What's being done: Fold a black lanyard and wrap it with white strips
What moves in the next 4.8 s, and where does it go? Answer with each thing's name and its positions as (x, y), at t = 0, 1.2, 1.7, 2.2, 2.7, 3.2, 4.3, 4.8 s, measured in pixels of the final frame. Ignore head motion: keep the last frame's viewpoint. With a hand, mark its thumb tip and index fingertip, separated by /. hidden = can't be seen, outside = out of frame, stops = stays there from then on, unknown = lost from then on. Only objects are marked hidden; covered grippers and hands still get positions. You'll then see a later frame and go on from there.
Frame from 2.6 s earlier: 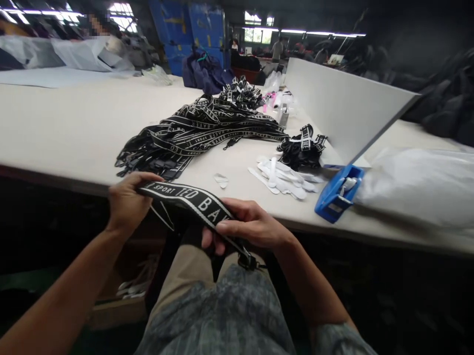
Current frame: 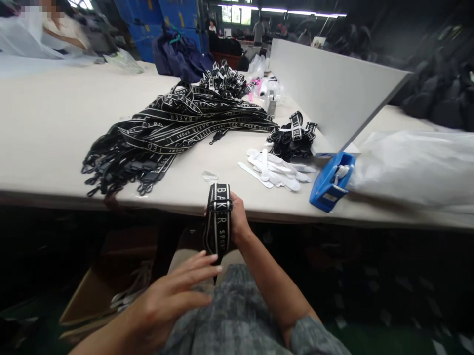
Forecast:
black lanyard with white lettering: (218, 221) (215, 223) (217, 237) (231, 236) (229, 239) (192, 238) (194, 218) (213, 232)
white strip with rounded ends: (255, 175) (255, 175) (255, 175) (255, 175) (255, 175) (249, 171) (233, 211) (209, 231)
left hand: (189, 296)/(213, 297) (211, 226)/(211, 219) (217, 231)/(205, 215) (230, 249)/(226, 234) (230, 242)/(227, 234) (193, 245)/(197, 245) (199, 227)/(202, 224) (209, 239)/(214, 241)
right hand: (216, 194)/(215, 198) (214, 201)/(209, 203) (212, 218)/(212, 210) (232, 209)/(229, 209) (229, 209)/(229, 210) (251, 175)/(252, 174) (228, 208)/(234, 208) (216, 227)/(220, 226)

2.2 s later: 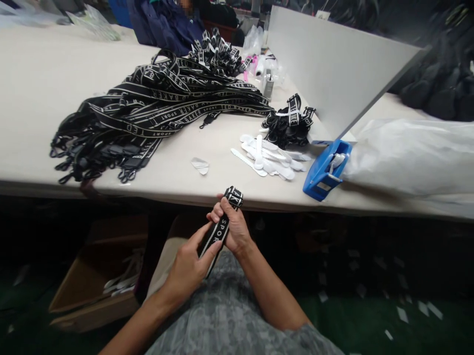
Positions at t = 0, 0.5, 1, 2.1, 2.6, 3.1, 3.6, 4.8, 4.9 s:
black lanyard with white lettering: (221, 227) (219, 229) (179, 229) (179, 208) (201, 223) (190, 228) (206, 267) (208, 279) (207, 277)
white strip with rounded ends: (248, 162) (248, 162) (242, 159) (223, 201) (198, 222) (183, 226) (204, 252) (216, 255) (216, 254)
left hand: (220, 239)/(216, 224) (220, 233)/(217, 224) (180, 237)/(186, 235) (184, 218)/(189, 214) (197, 230)/(203, 231) (193, 230)/(198, 235) (210, 264)/(215, 260) (213, 254)/(216, 259) (213, 258)/(217, 262)
right hand: (222, 199)/(219, 198) (218, 199)/(219, 200) (243, 163)/(245, 162) (217, 198)/(224, 197) (204, 218)/(209, 217) (197, 247)/(199, 229) (209, 256)/(204, 262) (215, 257)/(220, 261) (215, 257)/(220, 263)

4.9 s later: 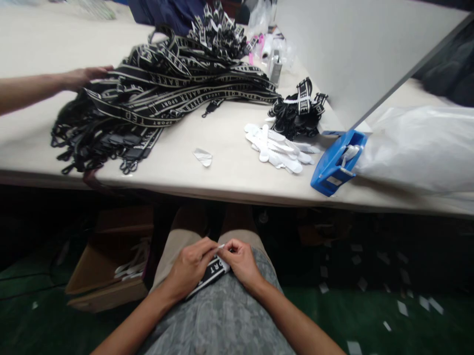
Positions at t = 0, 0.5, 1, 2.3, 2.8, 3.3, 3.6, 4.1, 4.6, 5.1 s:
black lanyard with white lettering: (212, 270) (211, 274) (211, 273) (209, 274) (217, 265) (224, 257) (207, 235) (196, 234) (200, 237) (213, 231)
white strip with rounded ends: (221, 248) (216, 255) (222, 255) (220, 256) (216, 252) (212, 249) (215, 242) (197, 232) (195, 241) (205, 236)
left hand: (218, 252)/(222, 256) (215, 246)/(216, 255) (217, 248)/(215, 252) (217, 245)/(211, 255) (224, 224)/(223, 228) (209, 248)/(213, 252) (188, 229)/(191, 239) (177, 224)/(180, 231) (182, 236)/(184, 237) (206, 244)/(207, 235)

